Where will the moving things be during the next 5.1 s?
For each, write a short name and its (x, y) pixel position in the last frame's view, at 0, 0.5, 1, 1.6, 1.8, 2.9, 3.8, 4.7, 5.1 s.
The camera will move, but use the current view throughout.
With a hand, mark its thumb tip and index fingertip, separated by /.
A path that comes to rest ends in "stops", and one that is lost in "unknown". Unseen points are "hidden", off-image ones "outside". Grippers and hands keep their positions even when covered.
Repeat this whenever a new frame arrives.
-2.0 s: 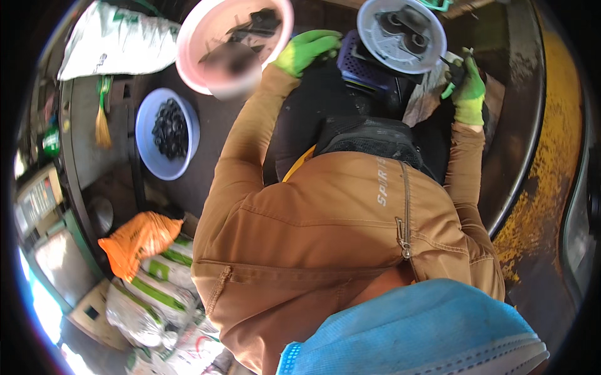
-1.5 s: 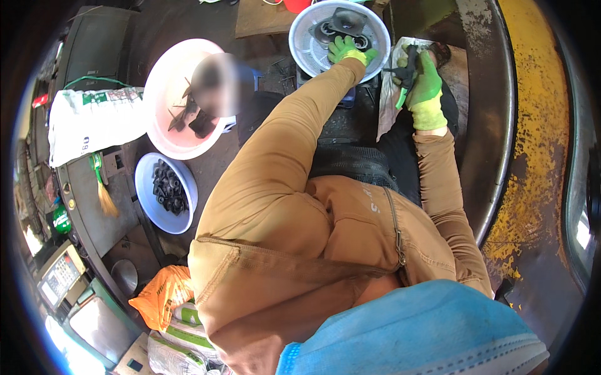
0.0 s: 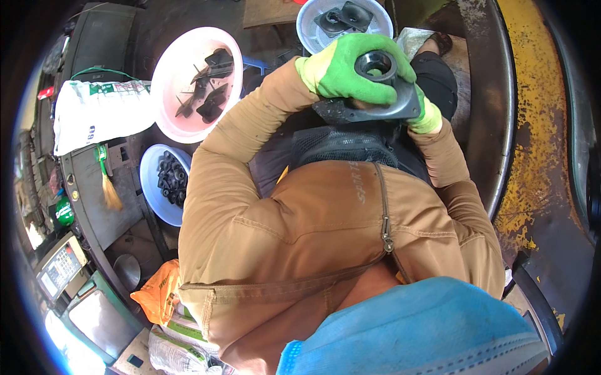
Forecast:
black plastic flanged funnel part: (377, 80) (372, 42) (383, 52) (383, 88) (367, 106) (336, 53) (324, 60) (540, 50) hidden
green-handled trimming knife: hidden hidden hidden hidden hidden (374, 90) (542, 303) hidden hidden
left hand: (386, 102)/(404, 79) (396, 55)/(380, 11) (408, 66)/(389, 29) (383, 113)/(402, 87) (359, 130)/(402, 108) (376, 69)/(383, 38) (310, 34)/(342, 32) unknown
right hand: (367, 108)/(357, 66) (368, 65)/(366, 51) (365, 57)/(375, 32) (364, 93)/(357, 68) (355, 85)/(355, 60) (364, 69)/(348, 72) (558, 277)/(558, 283) unknown

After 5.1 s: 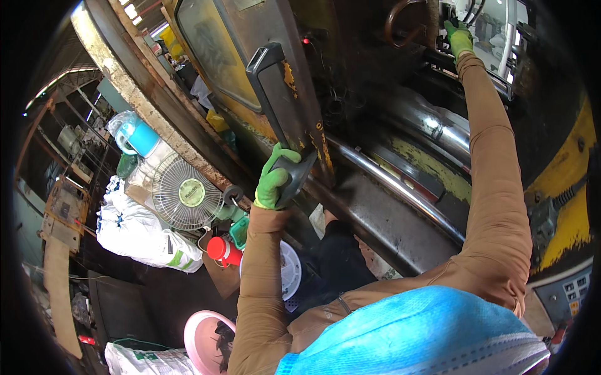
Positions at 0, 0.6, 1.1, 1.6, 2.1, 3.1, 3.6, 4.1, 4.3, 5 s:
black plastic flanged funnel part: (295, 176) (271, 211) (274, 280) (258, 312) (249, 352) (278, 311) (286, 310) stops
black plastic flanged part with sprue: hidden hidden outside (228, 294) (225, 352) (229, 342) stops
green-handled trimming knife: hidden hidden (460, 36) (237, 283) (258, 265) (315, 216) (422, 184) (470, 184) (477, 184) (484, 183)
yellow sliding machine door with window: (239, 66) (239, 66) (239, 66) (239, 66) (233, 141) (240, 133) (324, 151) (344, 183) (347, 181) (333, 206)
left hand: (285, 175)/(297, 157) (258, 212)/(258, 185) (264, 266)/(269, 256) (252, 298)/(229, 272) (224, 347)/(230, 343) (292, 314)/(282, 304) (289, 305)/(288, 298) (284, 306)/(285, 300) (282, 306)/(283, 301) (278, 308)/(285, 303)
right hand: (446, 20)/(452, 23) (447, 21)/(452, 21) (461, 8)/(460, 4) (235, 294)/(235, 282) (252, 156)/(245, 127) (316, 190)/(304, 174) (435, 148)/(405, 136) (512, 156)/(478, 127) (524, 151)/(490, 123) (537, 159)/(509, 139)

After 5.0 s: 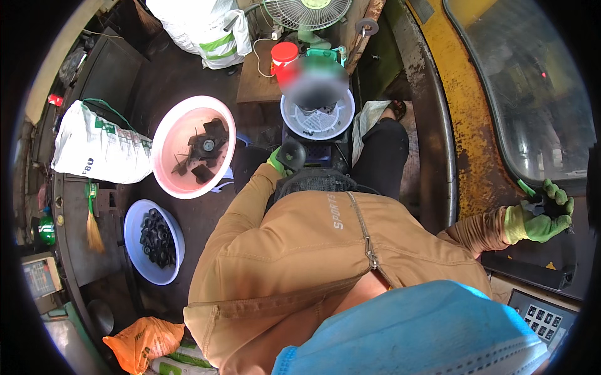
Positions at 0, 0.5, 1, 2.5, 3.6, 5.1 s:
black plastic flanged funnel part: (292, 155) (291, 155) (290, 155) (325, 109) (311, 132) (312, 114)
green-handled trimming knife: (540, 201) (542, 201) (541, 202) (365, 129) (339, 123) (355, 152)
yellow sliding machine door with window: (507, 112) (507, 114) (482, 152) stops
left hand: (284, 145)/(293, 145) (285, 144)/(294, 145) (285, 143)/(293, 145) (340, 122)/(335, 92) (313, 119)/(322, 108) (332, 140)/(295, 92)
right hand: (566, 224)/(565, 199) (566, 225)/(563, 198) (565, 224)/(564, 194) (372, 124)/(367, 113) (349, 127)/(340, 113) (346, 109)/(326, 115)

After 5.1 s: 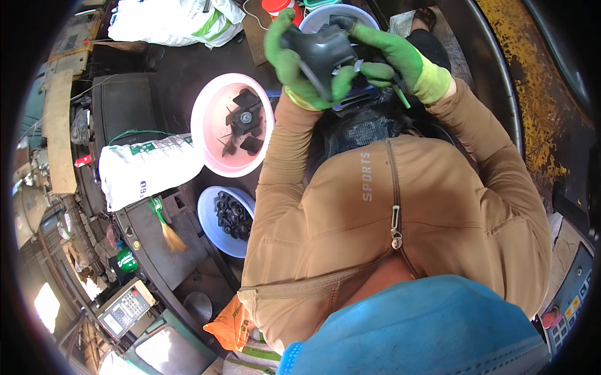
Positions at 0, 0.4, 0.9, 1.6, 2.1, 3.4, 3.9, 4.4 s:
black plastic flanged funnel part: (319, 54) (320, 55) (320, 57) (313, 48) (311, 59) (272, 173) hidden hidden
green-handled trimming knife: (391, 80) (381, 22) (348, 40) (352, 48) (353, 61) (372, 59) (380, 61) (299, 108)
left hand: (359, 74)/(283, 42) (285, 42)/(319, 24) (293, 45)/(315, 19) (312, 69)/(317, 24) (332, 79)/(269, 18) (263, 175)/(267, 166) (226, 221)/(223, 213) (233, 68)/(240, 61)
right hand: (360, 33)/(340, 48) (367, 23)/(359, 1) (360, 46)/(349, 32) (357, 58)/(343, 44) (355, 60)/(341, 63) (352, 50)/(344, 46) (359, 51)/(358, 54) (294, 123)/(278, 107)

